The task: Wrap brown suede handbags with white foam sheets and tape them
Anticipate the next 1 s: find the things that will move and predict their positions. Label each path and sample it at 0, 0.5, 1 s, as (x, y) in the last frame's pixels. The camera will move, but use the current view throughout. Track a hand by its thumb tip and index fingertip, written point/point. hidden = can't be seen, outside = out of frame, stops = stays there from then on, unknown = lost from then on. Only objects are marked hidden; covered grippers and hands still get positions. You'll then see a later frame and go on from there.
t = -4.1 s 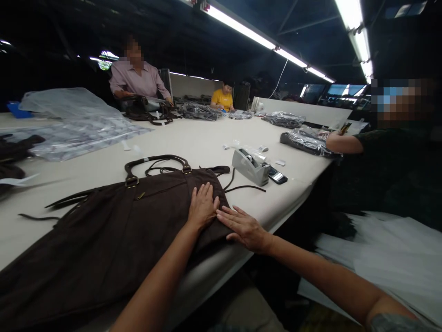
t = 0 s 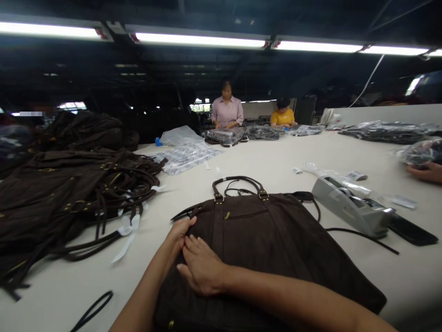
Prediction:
brown suede handbag: (259, 256) (267, 263) (269, 259)
left hand: (197, 213)/(197, 219) (183, 235)/(180, 244) (182, 297)/(165, 322)
right hand: (178, 272)/(181, 245) (183, 305)/(174, 280) (183, 304)/(176, 278)

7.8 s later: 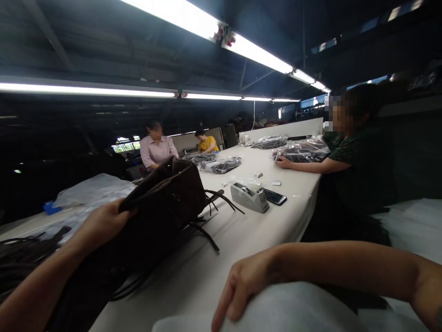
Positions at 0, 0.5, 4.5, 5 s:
brown suede handbag: (142, 231) (143, 217) (179, 261) (175, 266)
white foam sheet: (283, 312) (212, 284) hidden hidden
left hand: (130, 203)/(131, 209) (136, 182)/(131, 189) (180, 271)/(200, 243) (181, 256)/(193, 230)
right hand: (232, 323)/(215, 327) (207, 259)/(206, 258) unknown

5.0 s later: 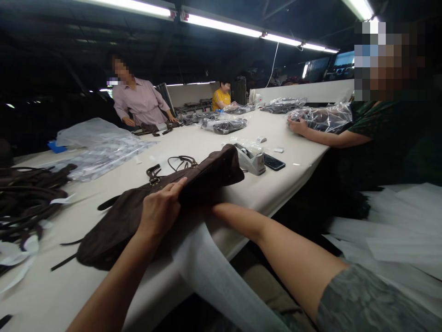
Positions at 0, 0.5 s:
brown suede handbag: (159, 203) (169, 216)
left hand: (172, 198)/(185, 178) (189, 226)/(201, 209)

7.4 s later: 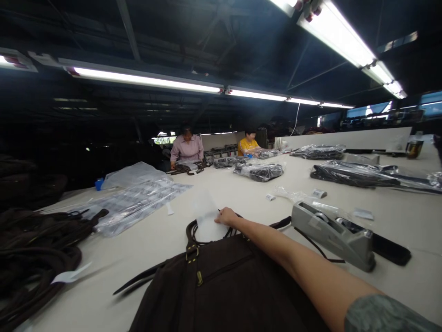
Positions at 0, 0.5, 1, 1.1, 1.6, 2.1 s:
right hand: (216, 220)/(220, 220) (222, 211)/(225, 214) outside (296, 328)/(284, 314) outside/(306, 324) outside

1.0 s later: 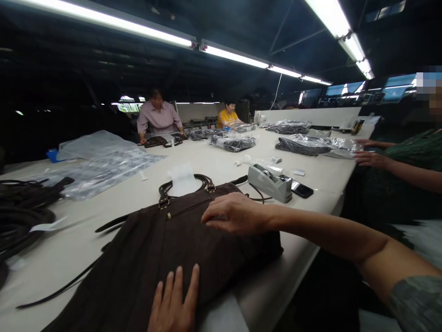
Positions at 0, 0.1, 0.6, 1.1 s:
left hand: (175, 302)/(195, 271) (175, 302)/(197, 270) (173, 308)/(197, 268) (158, 309)/(189, 267)
right hand: (210, 224)/(204, 224) (218, 222)/(214, 219) (238, 232)/(231, 226) (255, 264)/(240, 239)

